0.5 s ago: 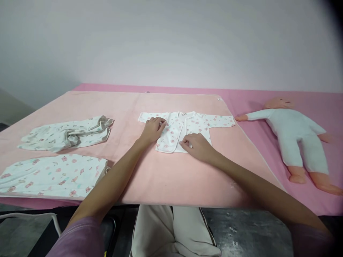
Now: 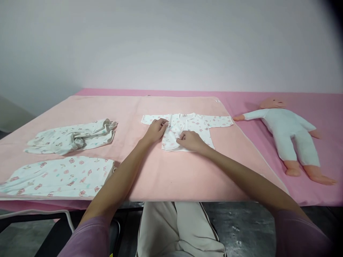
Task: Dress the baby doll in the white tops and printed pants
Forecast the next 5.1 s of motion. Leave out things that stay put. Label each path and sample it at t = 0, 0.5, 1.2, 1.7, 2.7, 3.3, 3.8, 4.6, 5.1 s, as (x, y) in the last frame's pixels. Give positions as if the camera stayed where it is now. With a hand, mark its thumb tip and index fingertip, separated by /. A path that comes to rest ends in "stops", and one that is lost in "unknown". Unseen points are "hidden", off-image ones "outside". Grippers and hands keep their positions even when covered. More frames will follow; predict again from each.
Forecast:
left hand: (168, 123)/(169, 124) (171, 126)/(171, 123) (178, 119)/(180, 119) (185, 121)/(184, 119) (183, 122)/(186, 120) (177, 116)/(177, 113) (162, 113)/(163, 113) (174, 121)/(177, 118) (178, 117)/(179, 112)
right hand: (178, 141)/(182, 142) (187, 144)/(189, 144) (187, 142)/(193, 145) (188, 141)/(195, 146) (188, 145)/(194, 148) (170, 136)/(176, 139) (164, 149)/(158, 143) (165, 159)/(156, 145) (165, 159)/(156, 146)

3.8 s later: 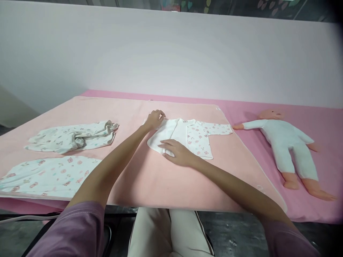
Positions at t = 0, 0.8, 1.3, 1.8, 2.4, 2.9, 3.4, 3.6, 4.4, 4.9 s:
left hand: (163, 117)/(164, 118) (175, 126)/(178, 124) (179, 123)/(180, 118) (180, 122)/(182, 118) (177, 139)/(176, 130) (189, 129)/(188, 128) (188, 125)/(185, 128) (188, 124)/(186, 127) (187, 125)/(186, 128) (185, 123)/(185, 128)
right hand: (163, 154)/(157, 147) (163, 164)/(155, 150) (163, 164)/(155, 151) (166, 174)/(158, 158) (188, 159)/(188, 157) (196, 157)/(199, 155) (196, 154)/(197, 155) (195, 154)/(196, 155) (194, 152)/(197, 155) (191, 152)/(195, 154)

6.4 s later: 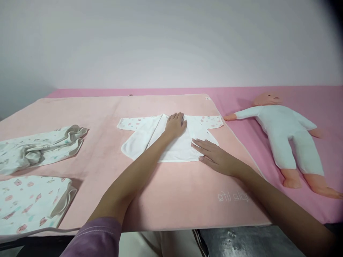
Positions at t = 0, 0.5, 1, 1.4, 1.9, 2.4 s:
left hand: (185, 121)/(184, 115) (191, 122)/(184, 114) (194, 124)/(191, 115) (197, 127)/(193, 118) (196, 129)/(192, 118) (196, 148)/(193, 133)
right hand: (201, 159)/(192, 144) (202, 166)/(191, 152) (202, 159)/(192, 144) (201, 160)/(191, 149) (201, 149)/(200, 134) (198, 153)/(200, 133)

